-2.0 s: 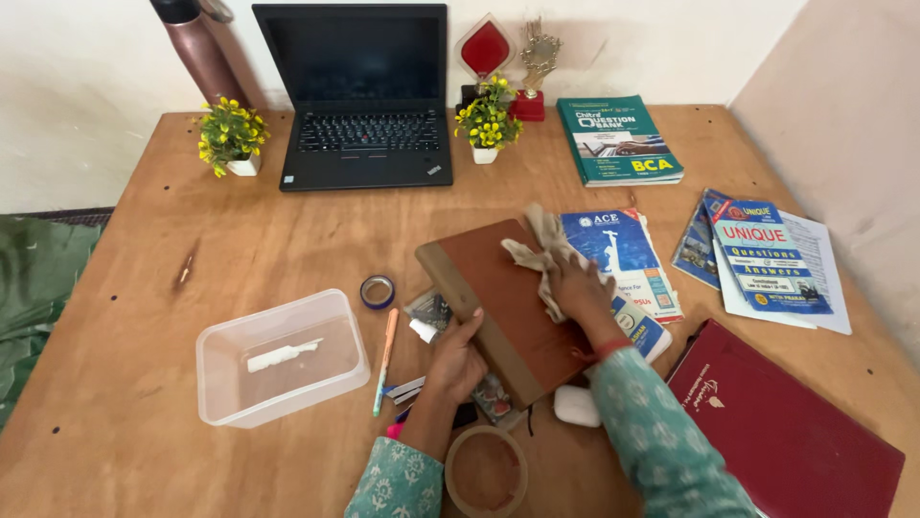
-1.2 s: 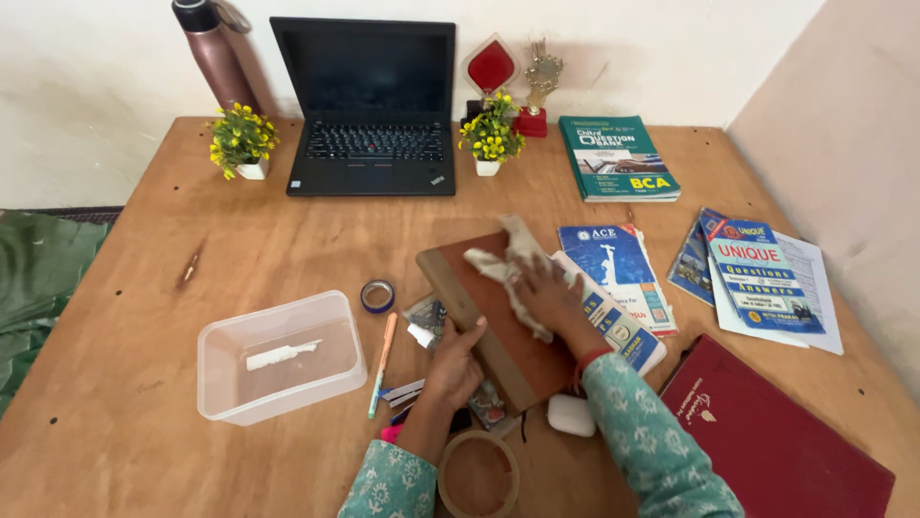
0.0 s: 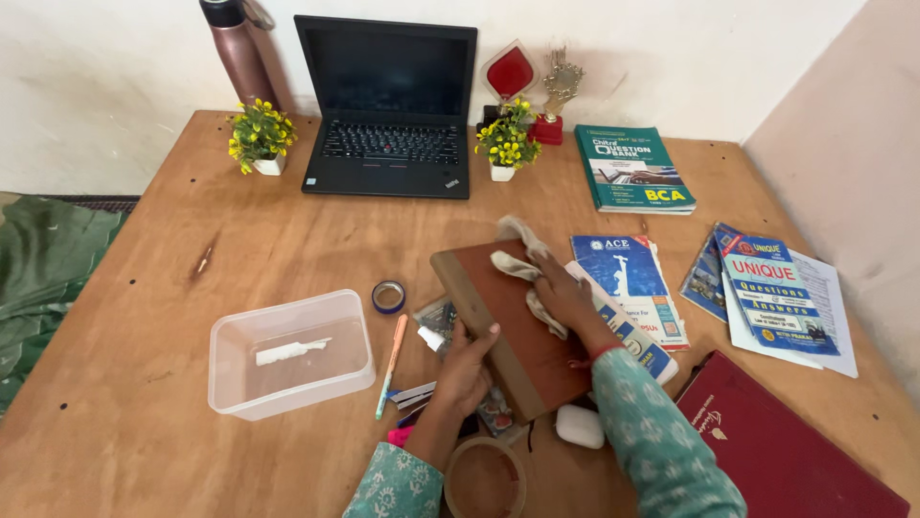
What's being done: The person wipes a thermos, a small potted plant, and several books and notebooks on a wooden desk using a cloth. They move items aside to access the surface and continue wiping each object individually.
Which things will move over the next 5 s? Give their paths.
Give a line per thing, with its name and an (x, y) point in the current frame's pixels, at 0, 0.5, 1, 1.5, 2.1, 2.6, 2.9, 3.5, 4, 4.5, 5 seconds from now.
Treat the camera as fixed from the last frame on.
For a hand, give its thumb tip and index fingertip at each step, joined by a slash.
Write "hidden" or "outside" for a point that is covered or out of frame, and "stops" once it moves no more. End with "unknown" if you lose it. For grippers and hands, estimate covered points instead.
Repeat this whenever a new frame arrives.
brown hardcover notebook: (515, 324) (510, 317) (512, 260) (504, 332) (506, 340) (515, 337) (522, 336) (511, 341) (526, 338) (510, 340) (520, 336)
beige wiping cloth: (528, 268) (533, 296) (591, 287) (473, 340) (529, 259) (526, 275) (452, 314) (582, 322) (418, 272) (536, 267) (521, 337)
left hand: (494, 328)/(480, 302) (491, 338)/(480, 301) (442, 307)/(458, 278) (433, 324)/(450, 317) (448, 324)/(465, 314) (443, 318)/(465, 306) (422, 314)/(448, 294) (415, 315)/(459, 302) (424, 327)/(445, 310) (457, 335)/(469, 322) (451, 321)/(473, 312)
right hand: (538, 283)/(534, 256) (548, 336)/(549, 306) (595, 313)/(614, 278) (503, 412)/(481, 358) (543, 283)/(553, 259) (518, 314)/(522, 285) (455, 398)/(453, 353) (552, 356)/(577, 327) (446, 325)/(430, 294) (552, 276)/(552, 260) (521, 405)/(531, 343)

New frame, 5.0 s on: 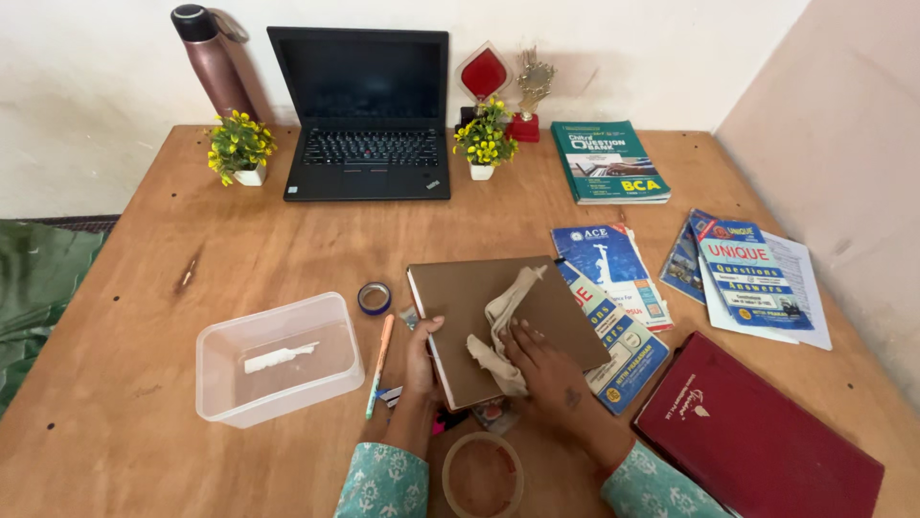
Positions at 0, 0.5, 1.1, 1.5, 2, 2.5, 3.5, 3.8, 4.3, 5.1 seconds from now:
brown hardcover notebook: (503, 328) (576, 268) (509, 316) (517, 313) (510, 317) (510, 315) (507, 309) (530, 273) (609, 198) (623, 154)
beige wiping cloth: (503, 328) (640, 318) (497, 233) (464, 301) (455, 280) (501, 266) (608, 325) (599, 328) stops
left hand: (435, 317)/(457, 307) (437, 310)/(449, 295) (464, 323)/(478, 317) (410, 319)/(455, 303) (435, 329)/(455, 316) (464, 327)/(476, 317) (443, 325)/(456, 318) (456, 298)/(472, 295) (584, 243)/(575, 235) (573, 262)/(559, 239)
right hand: (506, 395)/(513, 333) (644, 263)/(647, 240) (480, 278)/(482, 251) (454, 383)/(444, 346) (452, 322)/(435, 291) (513, 262)/(511, 241) (598, 353)/(593, 330) (619, 362)/(592, 337) (654, 250)/(639, 246) (641, 193)/(649, 189)

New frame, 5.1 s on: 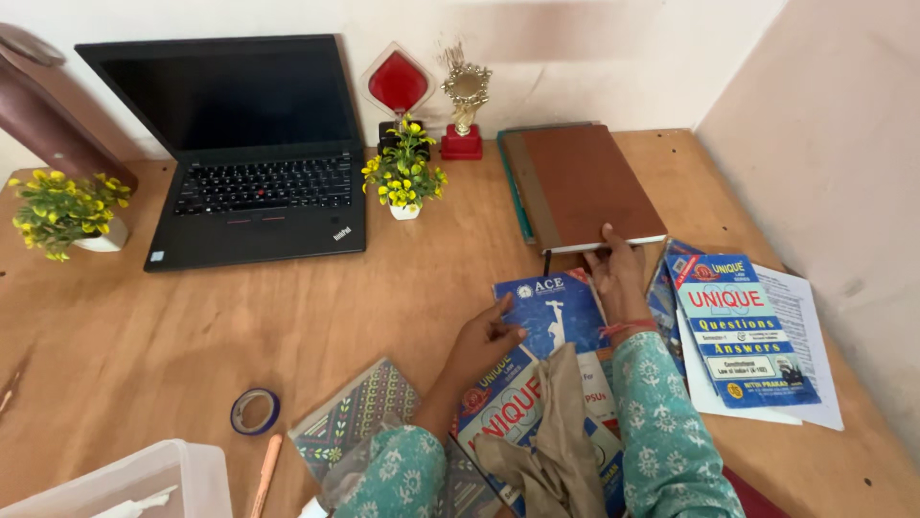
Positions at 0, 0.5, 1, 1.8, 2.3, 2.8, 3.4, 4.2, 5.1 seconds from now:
maroon diary: (750, 498) (750, 498) (750, 498) (750, 498) (750, 498) (750, 498) (750, 498) (728, 497) (530, 408)
left hand: (523, 336)/(508, 300) (519, 339)/(514, 303) (518, 339)/(514, 303) (518, 340)/(515, 303) (518, 342)/(515, 304) (518, 341)/(515, 305) (522, 350)/(515, 309) outside/(324, 486) outside
right hand: (607, 230)/(618, 221) (600, 221)/(614, 225) (594, 215)/(608, 226) (592, 218)/(602, 222) (593, 219)/(608, 224) (591, 218)/(610, 224) (603, 275)/(638, 246) (717, 507)/(725, 475) outside

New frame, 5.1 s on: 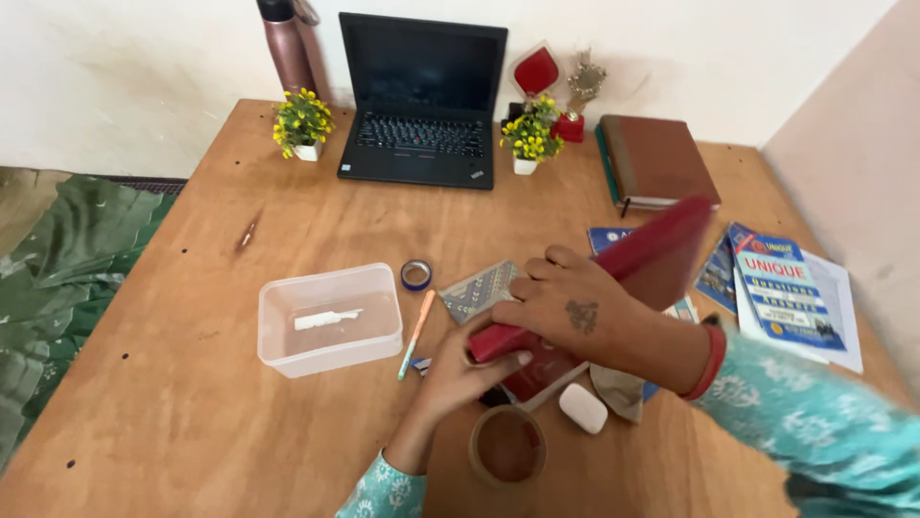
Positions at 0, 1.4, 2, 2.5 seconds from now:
beige wiping cloth: (618, 388) (556, 237) (469, 343) (450, 335)
maroon diary: (611, 295) (535, 297) (539, 289) (541, 288)
left hand: (528, 360)/(523, 312) (494, 336)/(477, 299) (445, 327)/(473, 321) (466, 325)/(482, 312)
right hand: (534, 334)/(504, 317) (559, 261)/(563, 238) (496, 376)/(479, 341) (476, 297)/(463, 277)

